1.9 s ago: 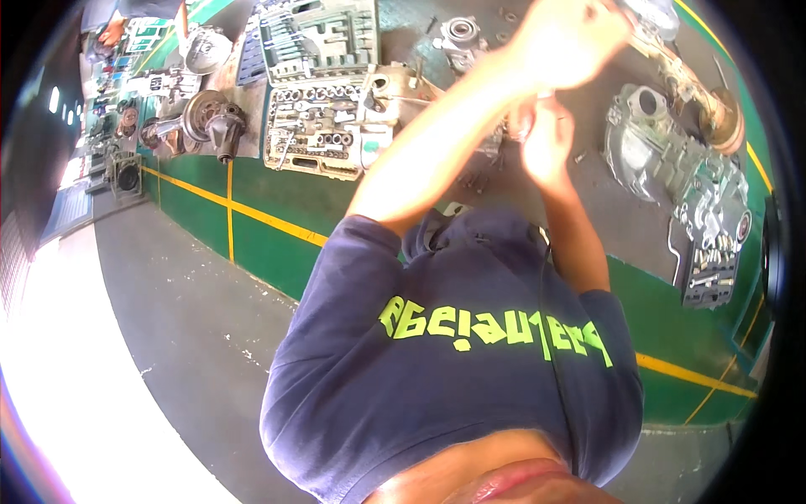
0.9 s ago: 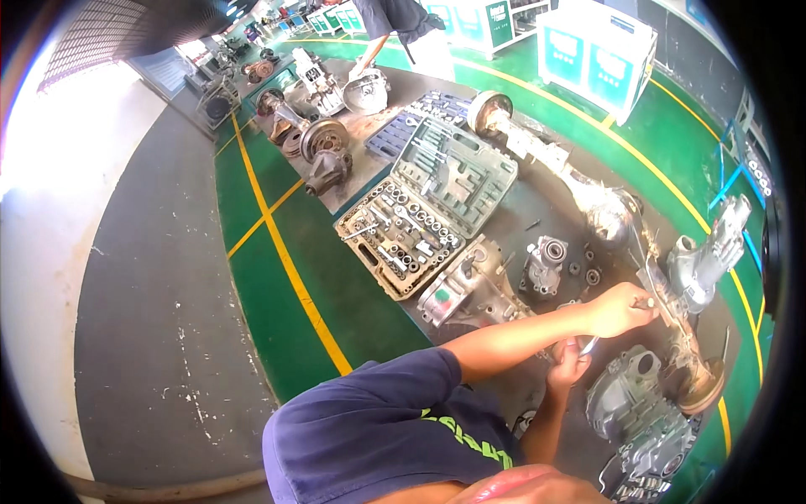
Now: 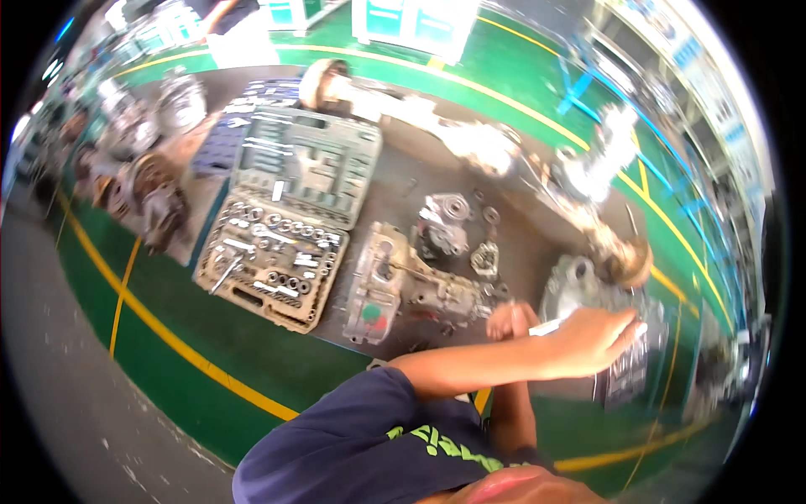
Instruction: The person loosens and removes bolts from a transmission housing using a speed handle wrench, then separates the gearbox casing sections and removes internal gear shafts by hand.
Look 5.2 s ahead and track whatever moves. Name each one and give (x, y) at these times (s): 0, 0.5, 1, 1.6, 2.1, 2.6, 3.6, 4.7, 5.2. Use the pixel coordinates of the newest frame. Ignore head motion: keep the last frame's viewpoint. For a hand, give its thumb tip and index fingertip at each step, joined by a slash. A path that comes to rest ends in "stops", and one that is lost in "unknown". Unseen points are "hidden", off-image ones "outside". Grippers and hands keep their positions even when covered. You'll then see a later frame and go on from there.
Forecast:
metal speed handle wrench: (544, 329) (554, 305) hidden hidden (523, 279) (522, 282) (520, 288) hidden hidden
left hand: (639, 330)/(621, 330) (622, 242)/(602, 268) (604, 269)/(589, 289) (567, 293)/(551, 315) (626, 295)/(624, 299) (643, 320)/(631, 320) (651, 250)/(653, 249) (580, 231)/(565, 254) (615, 265)/(600, 278)
right hand: (512, 305)/(507, 325) (531, 295)/(524, 302) (558, 261)/(558, 259) (574, 229)/(562, 236) (573, 236)/(568, 246) (537, 253)/(521, 272) (540, 287)/(540, 311) (535, 241)/(534, 244) (558, 238)/(552, 245)

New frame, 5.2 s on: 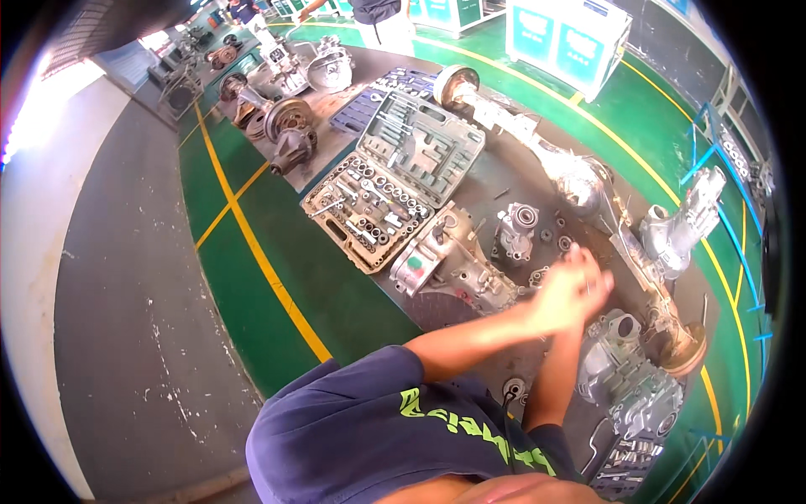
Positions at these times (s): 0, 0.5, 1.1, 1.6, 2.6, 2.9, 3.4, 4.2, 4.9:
metal speed handle wrench: hidden hidden (548, 290) (559, 301) hidden hidden hidden (530, 261) (531, 260)
left hand: (606, 281)/(590, 291) (606, 264)/(585, 279) (616, 312)/(590, 323) (598, 233)/(582, 261) (611, 259)/(595, 278) (607, 247)/(594, 267) (612, 263)/(592, 279) (612, 256)/(597, 268) (614, 269)/(597, 277)
right hand: (580, 257)/(574, 263) (568, 280)/(561, 274) (533, 246)/(515, 266) (550, 294)/(543, 304) (515, 305)/(509, 303) (493, 278)/(496, 274) (486, 293)/(490, 281) (497, 250)/(502, 263) (510, 253)/(521, 268)

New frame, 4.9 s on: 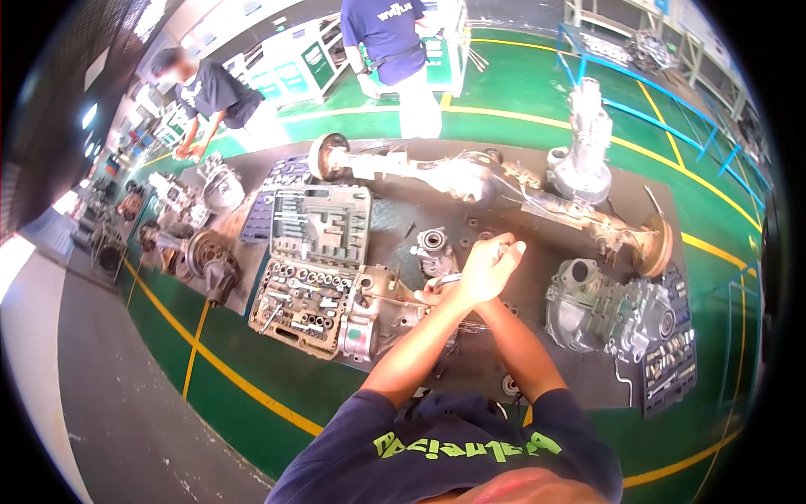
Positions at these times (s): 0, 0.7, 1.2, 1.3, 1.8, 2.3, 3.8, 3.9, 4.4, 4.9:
metal speed handle wrench: (446, 280) (445, 261) (442, 251) (445, 250) (446, 253) (409, 313) (580, 370) (580, 366) (569, 367) (569, 367)
transmission housing with gear shafts: (384, 315) (384, 315) (384, 315) (384, 315) (384, 315) (384, 315) (401, 316) (391, 318) (399, 312) (406, 319)
left hand: (519, 245)/(509, 261) (531, 254)/(511, 260) (528, 286)/(505, 274) (527, 287)/(505, 273) (527, 273)/(509, 271) (424, 300)/(411, 304) (352, 331)/(327, 324) (351, 334)/(326, 326) (338, 316)/(334, 318) (346, 316)/(349, 327)
right hand: (430, 281)/(448, 287) (425, 278)/(442, 289) (430, 266)/(443, 284) (435, 262)/(449, 281) (438, 258)/(453, 275) (390, 299)/(399, 292) (568, 371)/(572, 367) (569, 368)/(573, 365) (542, 352)/(543, 351) (521, 325)/(510, 323)

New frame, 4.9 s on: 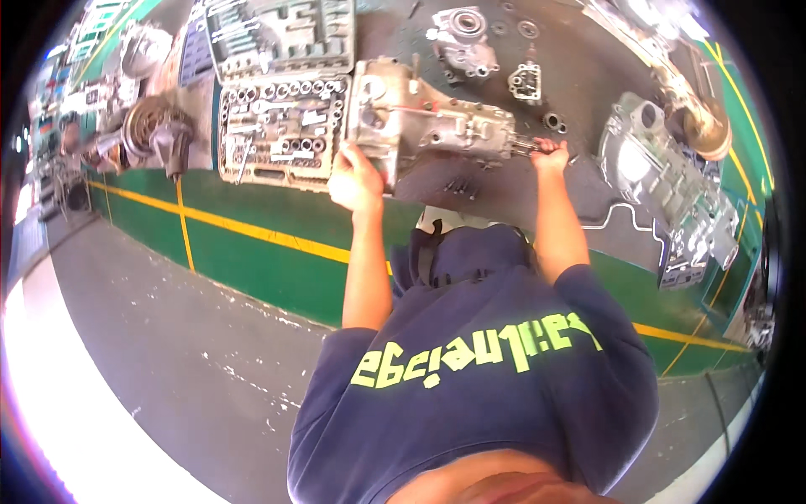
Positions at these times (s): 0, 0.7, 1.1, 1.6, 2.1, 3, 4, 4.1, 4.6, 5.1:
transmission housing with gear shafts: (422, 123) (473, 120) (437, 137) (425, 117) (422, 109) (422, 122) (420, 119) (418, 120) (412, 124) (409, 122)
left hand: (346, 143)/(352, 153) (341, 109)/(351, 123) (325, 128)/(337, 141) (313, 93)/(326, 96) (317, 125)/(322, 114) (338, 127)/(335, 113) (395, 103)/(374, 85) (386, 102)/(371, 85) (360, 94)/(351, 79) (369, 183)/(367, 183)
right hand: (563, 144)/(552, 140) (607, 202)/(604, 213) (619, 190)/(609, 226) (576, 161)/(564, 201) (553, 47)/(557, 95) (465, 53)/(473, 97) (514, 106)/(503, 90) (522, 125)/(513, 114) (534, 199)/(528, 197) (496, 183)/(500, 162)

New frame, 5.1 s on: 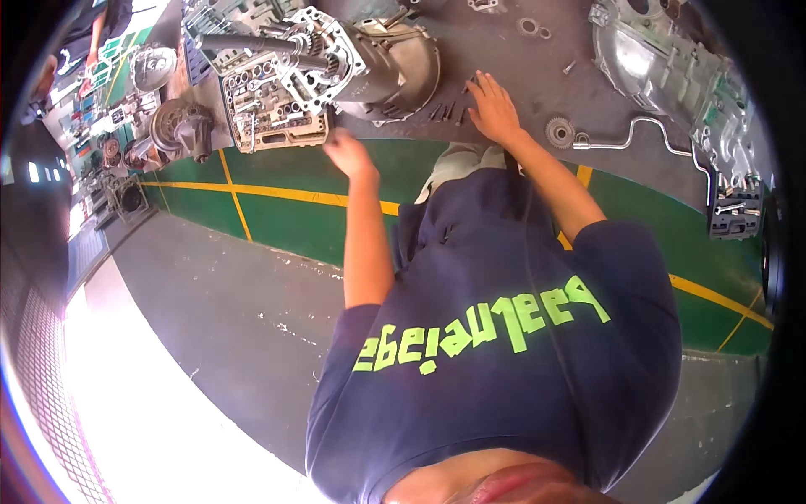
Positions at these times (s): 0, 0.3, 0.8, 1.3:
left hand: (345, 125)/(347, 126) (403, 173)/(401, 168) (382, 229)/(383, 230) (337, 154)/(341, 151)
right hand: (483, 106)/(481, 83) (510, 33)/(520, 27) outside outside

